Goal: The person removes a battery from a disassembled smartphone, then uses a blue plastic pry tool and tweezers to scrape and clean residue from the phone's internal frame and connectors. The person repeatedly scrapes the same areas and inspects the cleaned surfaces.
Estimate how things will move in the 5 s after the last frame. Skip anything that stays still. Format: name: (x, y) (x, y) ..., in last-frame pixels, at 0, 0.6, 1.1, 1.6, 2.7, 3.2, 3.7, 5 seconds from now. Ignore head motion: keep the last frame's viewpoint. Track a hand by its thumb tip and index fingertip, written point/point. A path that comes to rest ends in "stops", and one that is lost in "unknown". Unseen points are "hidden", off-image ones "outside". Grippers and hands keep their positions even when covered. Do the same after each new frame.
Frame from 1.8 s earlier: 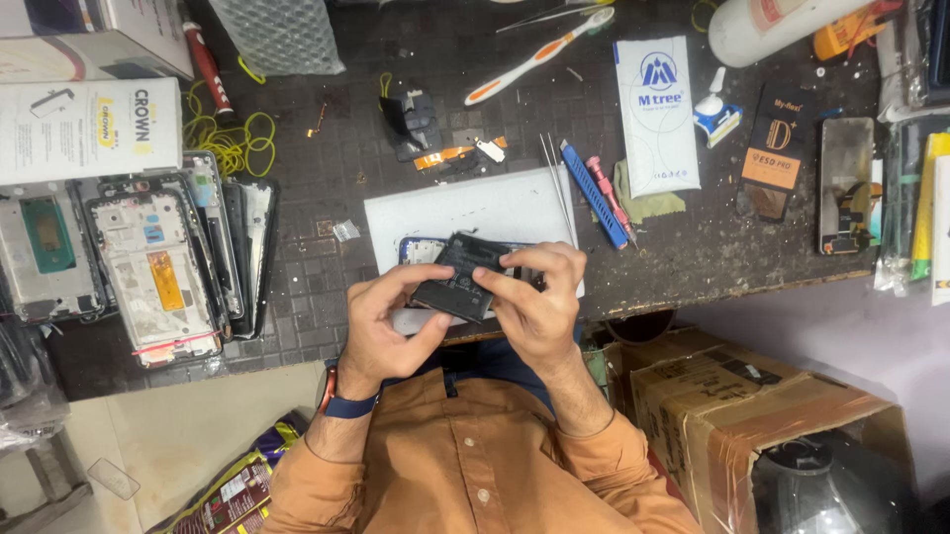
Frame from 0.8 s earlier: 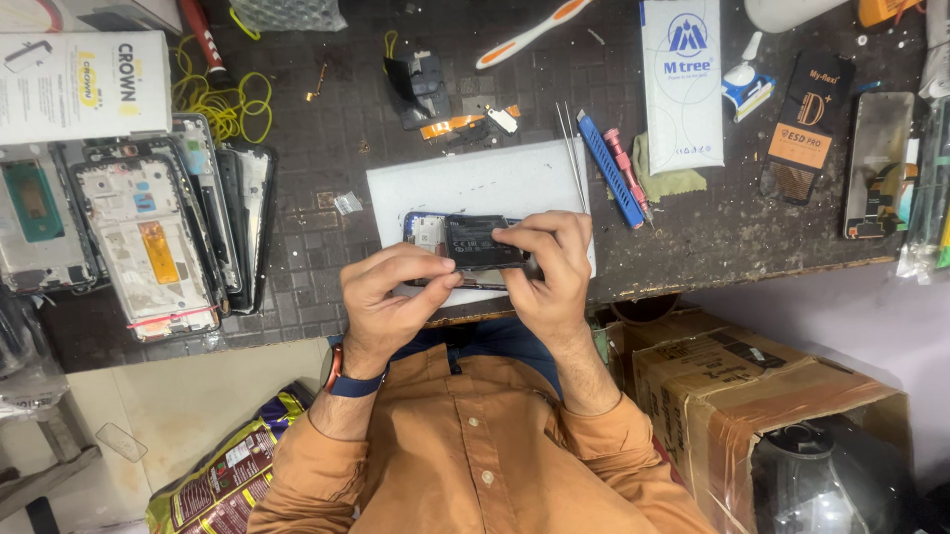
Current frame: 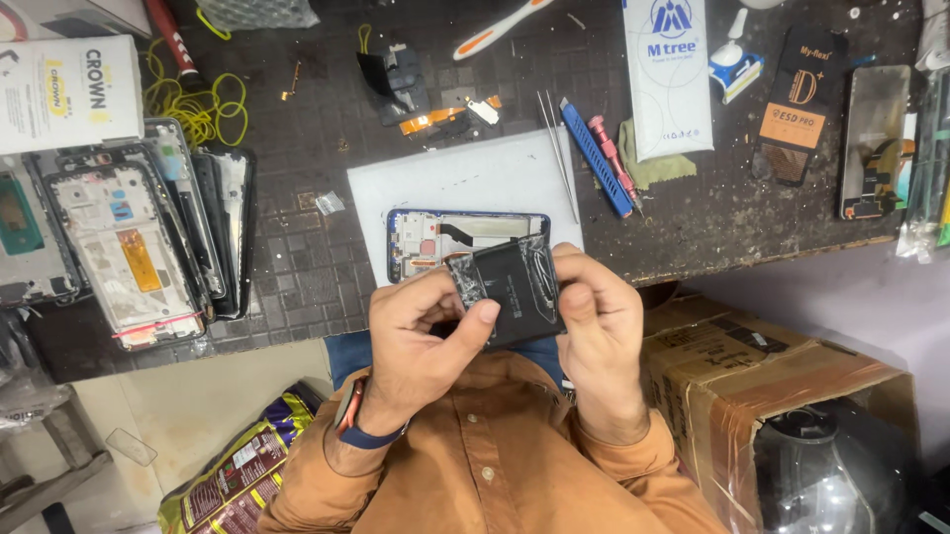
black phone battery: (508, 291) (514, 302) (508, 290) (512, 289) (563, 258) (592, 267) (565, 269) (565, 248)
blue disassembled smartphone: (466, 242) (466, 242) (466, 242) (466, 242) (469, 256) (430, 232) (423, 226) (428, 222)
white foam mat: (465, 199) (465, 199) (465, 199) (465, 199) (465, 199) (417, 182) (409, 173) (412, 170)
metal tweezers: (558, 153) (558, 153) (558, 153) (558, 153) (558, 153) (501, 124) (504, 113) (504, 113)
left hand: (494, 303)/(486, 297) (488, 314)/(490, 309) (501, 309)/(481, 301) (502, 311)/(472, 303) (477, 304)/(449, 217) (442, 279)/(395, 200) (437, 270)/(386, 190) (438, 270)/(389, 188)
right hand: (575, 292)/(533, 281) (581, 286)/(538, 286) (532, 305)/(538, 295) (523, 306)/(532, 291) (575, 276)/(574, 261) (588, 278)/(580, 271) (631, 297)/(630, 324) (543, 267)/(557, 299)

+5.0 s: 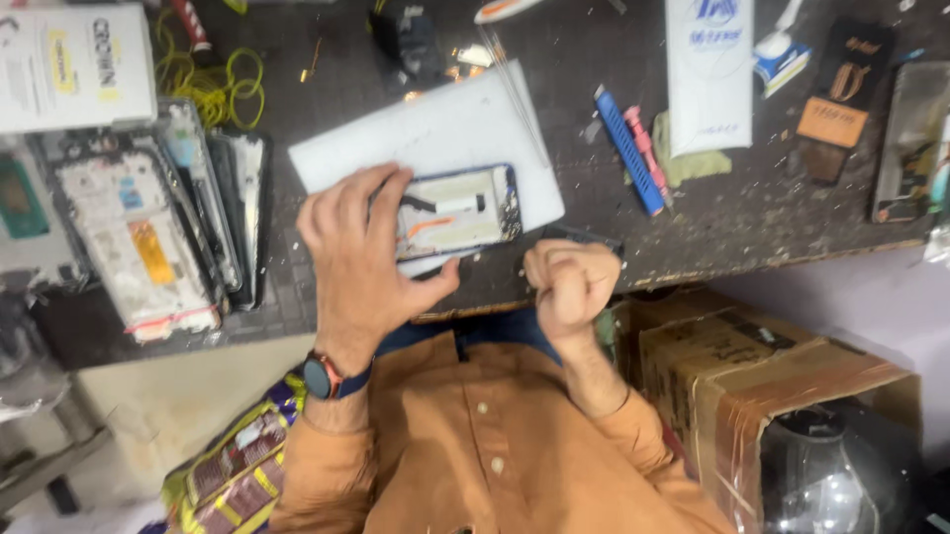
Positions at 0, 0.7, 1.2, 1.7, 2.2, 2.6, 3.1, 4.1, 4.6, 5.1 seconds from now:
black phone battery: (579, 243) (579, 258) (579, 258) (590, 265) (615, 312) (632, 243) (513, 52) (504, 70) stops
blue disassembled smartphone: (441, 214) (446, 216) (453, 214) (456, 215) (482, 238) (486, 255) (482, 253) (481, 266) (530, 234) (522, 225)
white foam mat: (426, 160) (434, 156) (443, 159) (451, 163) (484, 190) (487, 212) (481, 211) (466, 234) stops
metal tweezers: (517, 101) (517, 101) (517, 101) (517, 101) (584, 147) (568, 166) stops
left hand: (450, 263)/(403, 178) (455, 263)/(407, 178) (461, 260)/(415, 175) (467, 265)/(425, 184) (483, 285)/(465, 200) (472, 307)/(458, 206) (467, 295)/(455, 208) (424, 282)/(384, 178) (404, 231)/(388, 180) (402, 232)/(384, 182)
right hand: (556, 262)/(569, 295) (609, 258)/(611, 297) (695, 298)/(687, 328) (569, 298)/(610, 238) (604, 323)/(625, 315) (630, 237)/(660, 213) (528, 19)/(561, 22) (520, 305)/(522, 222) (611, 317)/(502, 228) (624, 245)/(468, 251)

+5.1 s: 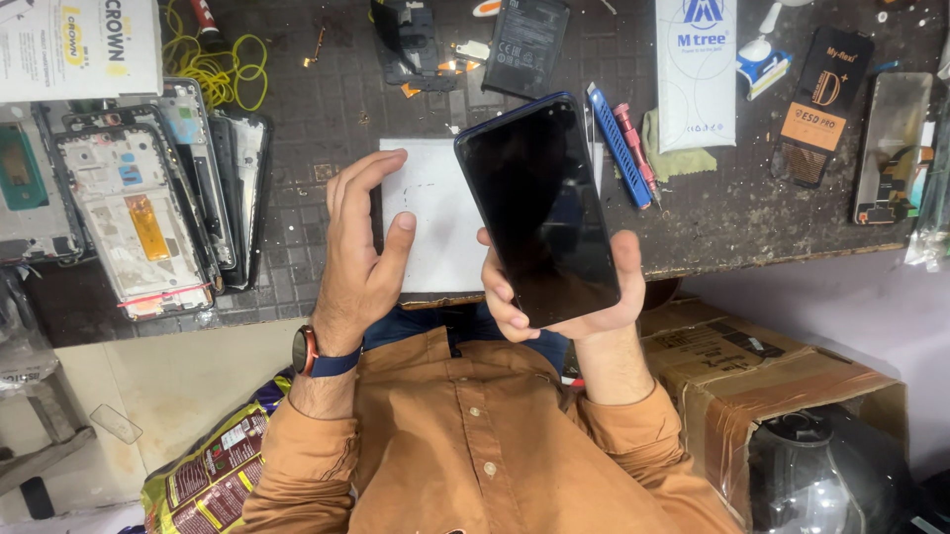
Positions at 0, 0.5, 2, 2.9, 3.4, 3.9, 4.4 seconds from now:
blue disassembled smartphone: (537, 211) (557, 233) (510, 241) (480, 228) (473, 228) (479, 235) (466, 227)
left hand: (414, 213)/(397, 161) (417, 223)/(402, 184) (478, 253)/(492, 260) (437, 220)/(472, 230) (449, 228)/(493, 187) (437, 209)/(496, 204) (422, 196)/(494, 183)
right hand: (640, 235)/(480, 236) (608, 281)/(509, 220) (510, 298)/(553, 224) (526, 307)/(531, 257) (520, 249)/(523, 210) (508, 233)/(514, 223) (511, 268)/(513, 259)

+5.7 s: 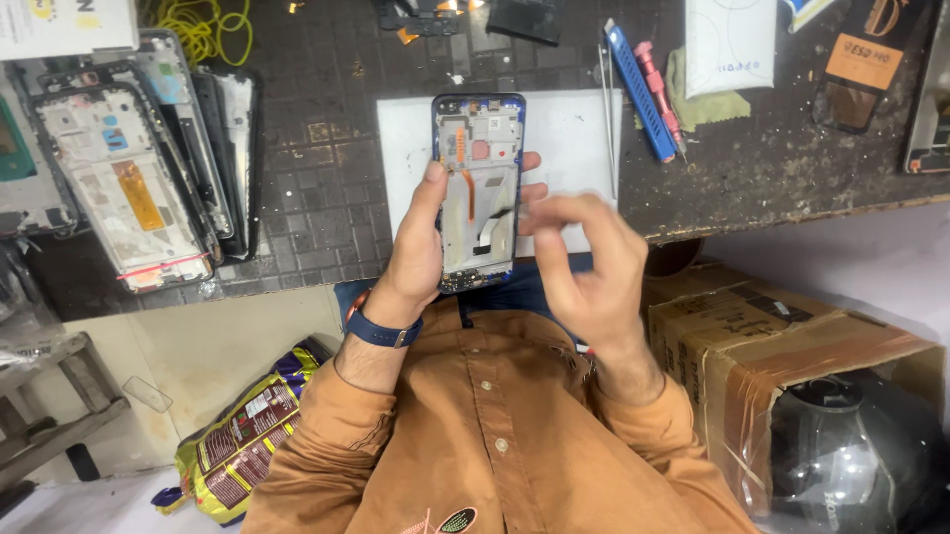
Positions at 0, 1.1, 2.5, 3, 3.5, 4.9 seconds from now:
right hand: (543, 222)/(532, 210) (531, 183)/(535, 180) (542, 183)/(548, 185) (541, 186)/(549, 189) (543, 188)/(550, 187) (525, 204)/(539, 163)

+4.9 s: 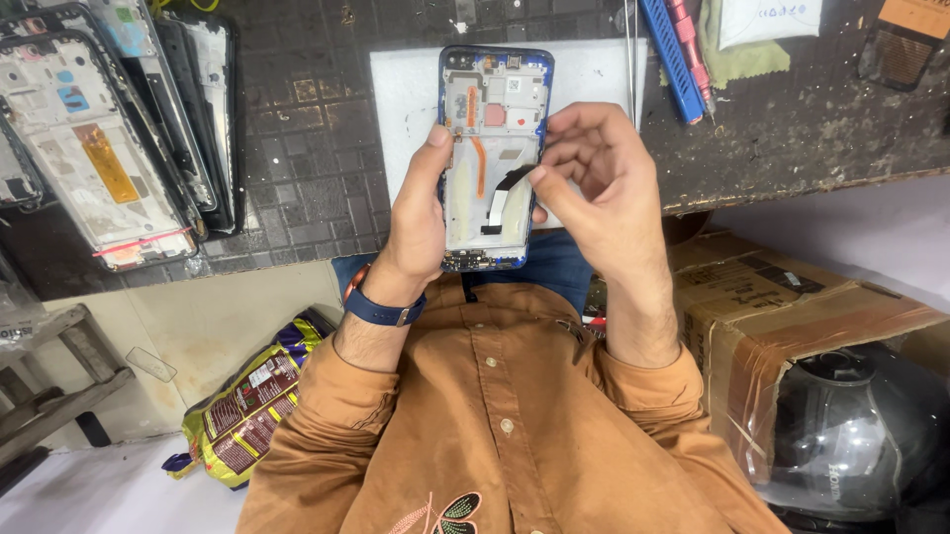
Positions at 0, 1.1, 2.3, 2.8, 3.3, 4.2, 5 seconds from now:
blue disassembled smartphone: (491, 157) (491, 155) (460, 143) (468, 157) (447, 119) (439, 97) (435, 98)
left hand: (436, 127)/(518, 115) (431, 119)/(532, 130) (362, 110)/(492, 79) (377, 102)/(508, 94) (355, 95)/(459, 66) (394, 85)/(470, 33) (401, 89)/(469, 39)
right hand: (536, 173)/(552, 126) (565, 116)/(546, 125) (519, 199)/(537, 151) (524, 192)/(534, 158) (536, 198)/(546, 156) (611, 114)/(634, 90) (543, 208)/(545, 156)

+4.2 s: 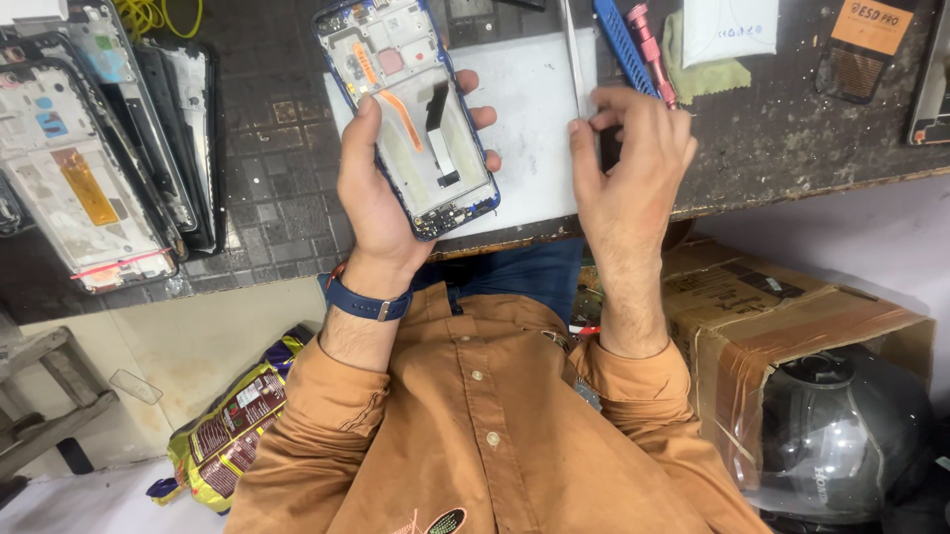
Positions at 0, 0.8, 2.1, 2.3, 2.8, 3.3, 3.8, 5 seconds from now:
blue disassembled smartphone: (407, 111) (403, 112) (399, 110) (400, 113) (409, 123) (420, 126) (430, 127) (419, 123)
metal tweezers: (573, 62) (590, 77) (622, 106) (626, 149) (618, 173) (558, 194) (548, 187) (710, 128)
left hand: (361, 101)/(434, 51) (368, 105)/(434, 56) (381, 109)/(434, 57) (381, 111)/(425, 53) (375, 113)/(443, 66) (375, 115)/(449, 65) (352, 103)/(455, 67) (344, 103)/(445, 69)
right hand: (576, 123)/(595, 100) (515, 215)/(514, 165) (663, 128)/(667, 135) (649, 140)/(657, 145) (607, 169)/(599, 170) (545, 198)/(540, 188) (542, 189)/(528, 182) (692, 142)/(698, 149)

